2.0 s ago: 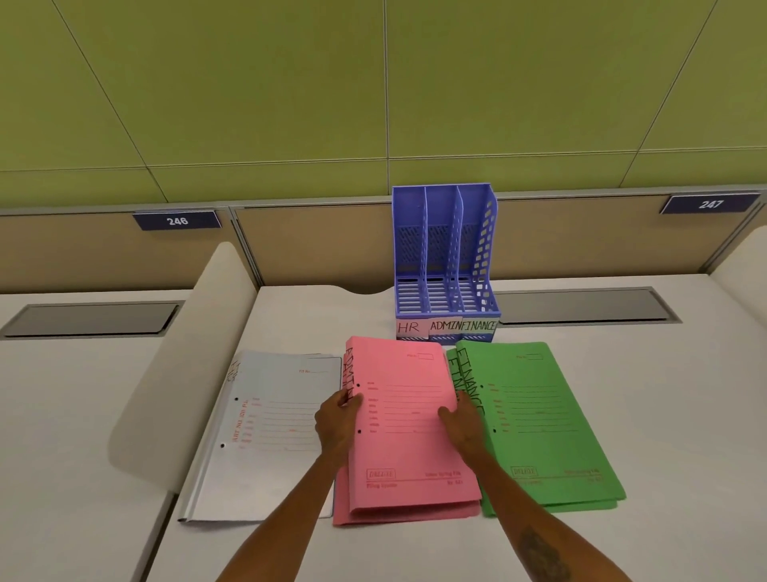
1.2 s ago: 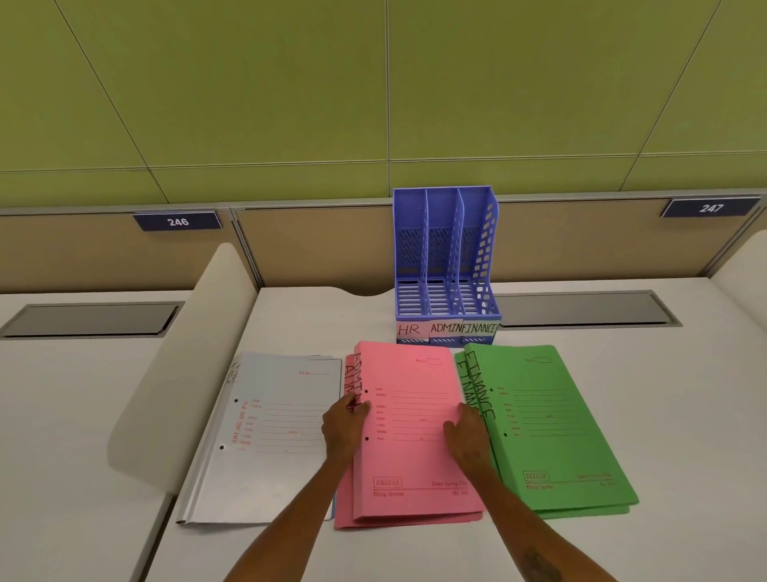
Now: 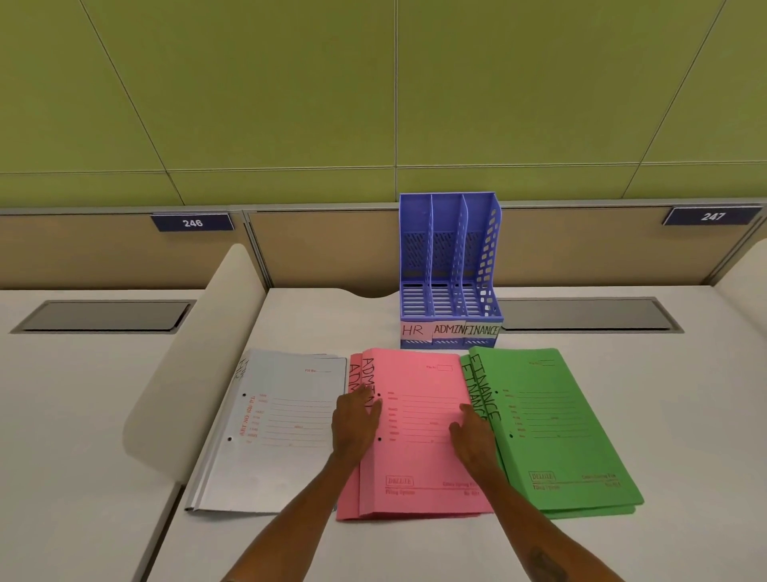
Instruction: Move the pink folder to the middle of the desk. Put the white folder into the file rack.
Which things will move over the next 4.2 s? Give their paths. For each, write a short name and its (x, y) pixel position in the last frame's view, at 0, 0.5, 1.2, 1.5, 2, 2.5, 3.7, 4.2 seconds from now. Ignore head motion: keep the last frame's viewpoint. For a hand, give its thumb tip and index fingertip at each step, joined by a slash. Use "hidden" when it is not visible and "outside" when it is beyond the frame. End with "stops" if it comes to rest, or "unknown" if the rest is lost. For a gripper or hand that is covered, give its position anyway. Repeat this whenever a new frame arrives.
white HR folder with orange print: (280, 430) (280, 430) (280, 430) (280, 430) (278, 428) (277, 427) (290, 351) (347, 293)
left hand: (381, 399)/(371, 385) (379, 408)/(362, 386) (304, 420)/(285, 404) (261, 429)/(239, 409) (242, 434)/(220, 424) (246, 425)/(222, 419) (256, 352)/(237, 346) (345, 337)/(329, 327)
right hand: (457, 422)/(460, 406) (432, 416)/(449, 392) (351, 431)/(365, 398) (301, 474)/(308, 423) (307, 500)/(282, 446) (303, 516)/(282, 452) (263, 367)/(288, 341) (326, 310)/(339, 302)

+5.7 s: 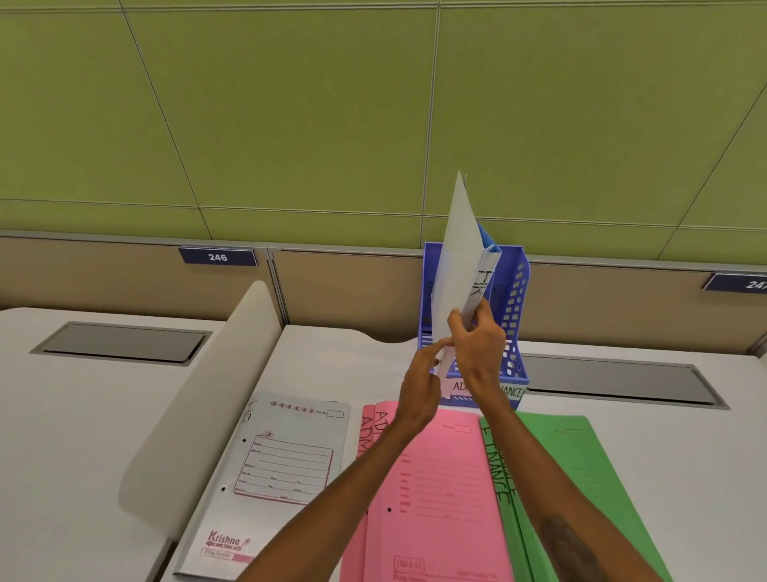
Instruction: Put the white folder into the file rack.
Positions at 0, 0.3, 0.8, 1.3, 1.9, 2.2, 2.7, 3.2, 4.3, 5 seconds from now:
white HR folder with orange print: (464, 274) (453, 267) (439, 277) (435, 288) (428, 306) stops
white HR folder with magenta print: (276, 482) (276, 482) (276, 482) (276, 482) (276, 482) (276, 482) (276, 482) (276, 482) (281, 482) (302, 399)
left hand: (448, 364)/(445, 341) (436, 352)/(434, 336) (433, 353)/(429, 338) (435, 363)/(427, 348) (434, 375)/(430, 361) (430, 382)/(420, 361) (384, 416)/(367, 388) (275, 477)/(252, 452) (238, 484)/(211, 494) (269, 415)/(251, 407)
right hand: (453, 309)/(469, 297) (445, 299)/(459, 288) (432, 307)/(445, 296) (425, 318)/(441, 306) (416, 339)/(435, 322) (415, 345)/(439, 326) (402, 388)/(422, 363) (328, 495)/(326, 475) (304, 539)/(303, 505) (288, 412)/(309, 392)

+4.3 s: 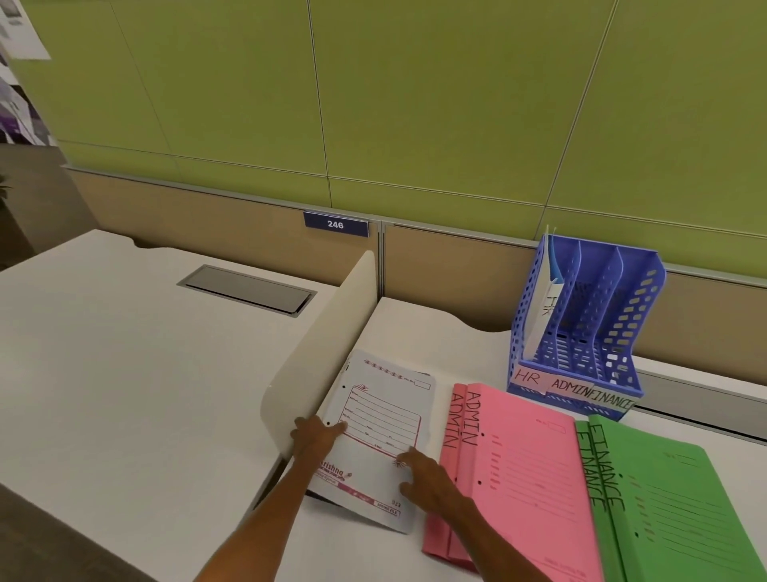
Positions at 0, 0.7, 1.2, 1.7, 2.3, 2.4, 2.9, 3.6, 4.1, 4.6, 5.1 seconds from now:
white HR folder with magenta print: (372, 434) (406, 364) (449, 315) (519, 271) (739, 182) (763, 182) (670, 250) (604, 268) (581, 289) (565, 299) (562, 304)
left hand: (348, 423)/(321, 427) (391, 367)/(373, 357) (470, 359)/(436, 344) (606, 372)/(528, 316) (699, 357)/(671, 297) (711, 358)/(678, 300) (630, 377)/(620, 329) (581, 372)/(566, 340) (543, 384)/(536, 354) (519, 393)/(514, 366) (518, 400)/(508, 373)
right hand: (401, 485)/(399, 457) (408, 368)/(423, 356) (437, 318)/(463, 305) (527, 290)/(544, 275) (736, 236)/outside (750, 239)/outside (667, 285)/(698, 272) (594, 293)/(618, 283) (565, 314)/(587, 305) (547, 330)/(568, 318) (546, 350)/(577, 323)

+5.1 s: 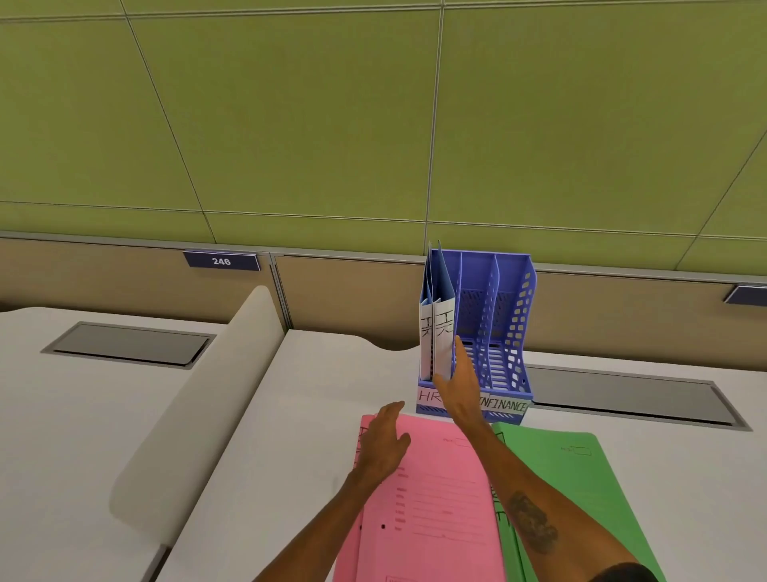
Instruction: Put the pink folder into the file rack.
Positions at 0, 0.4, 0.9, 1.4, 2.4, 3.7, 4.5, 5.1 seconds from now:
pink ADMIN folder with red print: (431, 504) (431, 504) (431, 504) (432, 512) (436, 518) (526, 398) (527, 297) (499, 290)
left hand: (411, 430)/(402, 401) (395, 462)/(375, 429) (390, 519)/(367, 493) (397, 506)/(373, 495) (419, 495)/(410, 475) (529, 446)/(495, 398) (484, 390)/(477, 351) (466, 400)/(464, 364)
right hand: (432, 373)/(459, 339) (441, 422)/(462, 383) (456, 520)/(466, 487) (453, 515)/(469, 488) (443, 469)/(460, 462) (502, 374)/(535, 359) (499, 304)/(532, 283) (475, 311)/(502, 296)

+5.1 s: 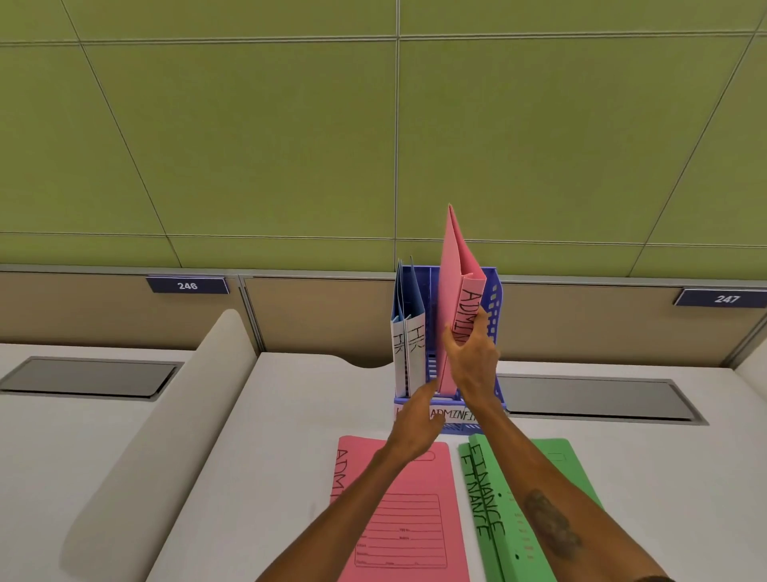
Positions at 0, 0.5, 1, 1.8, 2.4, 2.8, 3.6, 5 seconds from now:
pink ADMIN folder with red print: (460, 306) (444, 328) (442, 334) stops
pink ADMIN folder with black print: (398, 518) (398, 518) (398, 518) (398, 518) (399, 532) (397, 518) (428, 437) (498, 294)
left hand: (440, 414)/(437, 379) (422, 435)/(421, 401) (413, 446)/(411, 411) (346, 538)/(319, 513) (353, 538)/(344, 540) (358, 522)/(349, 506) (436, 471)/(420, 438) (487, 415)/(475, 378)
right hand: (444, 326)/(469, 309) (434, 356)/(454, 336) (428, 373)/(452, 348) (448, 509)/(451, 488) (435, 533)/(448, 510) (433, 531)/(449, 509) (432, 419)/(456, 400) (493, 330)/(509, 312)

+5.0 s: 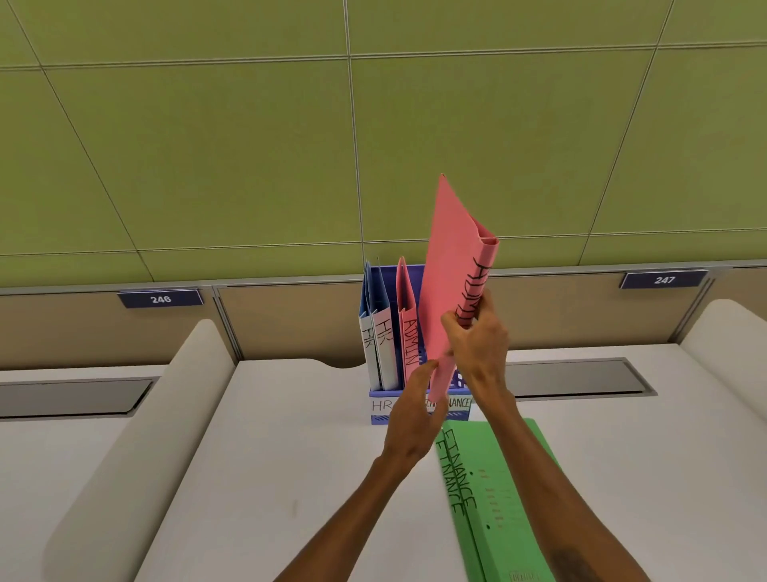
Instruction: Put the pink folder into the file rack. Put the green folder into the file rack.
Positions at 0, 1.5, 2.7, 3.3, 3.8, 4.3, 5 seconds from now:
pink ADMIN folder with black print: (455, 286) (426, 325) (423, 332) stops
green FINANCE folder: (509, 504) (509, 504) (509, 504) (528, 517) (535, 504) (543, 427) (517, 341)
left hand: (448, 394)/(436, 361) (423, 411)/(414, 379) (472, 518)/(460, 494) (491, 522)/(482, 516) (526, 516)/(492, 479) (546, 449)/(514, 416) (543, 424)/(504, 381)
right hand: (446, 314)/(459, 298) (416, 352)/(428, 335) (555, 503)/(571, 490) (575, 518)/(578, 503) (575, 515)/(580, 502) (542, 388)/(544, 398) (511, 349)/(513, 340)

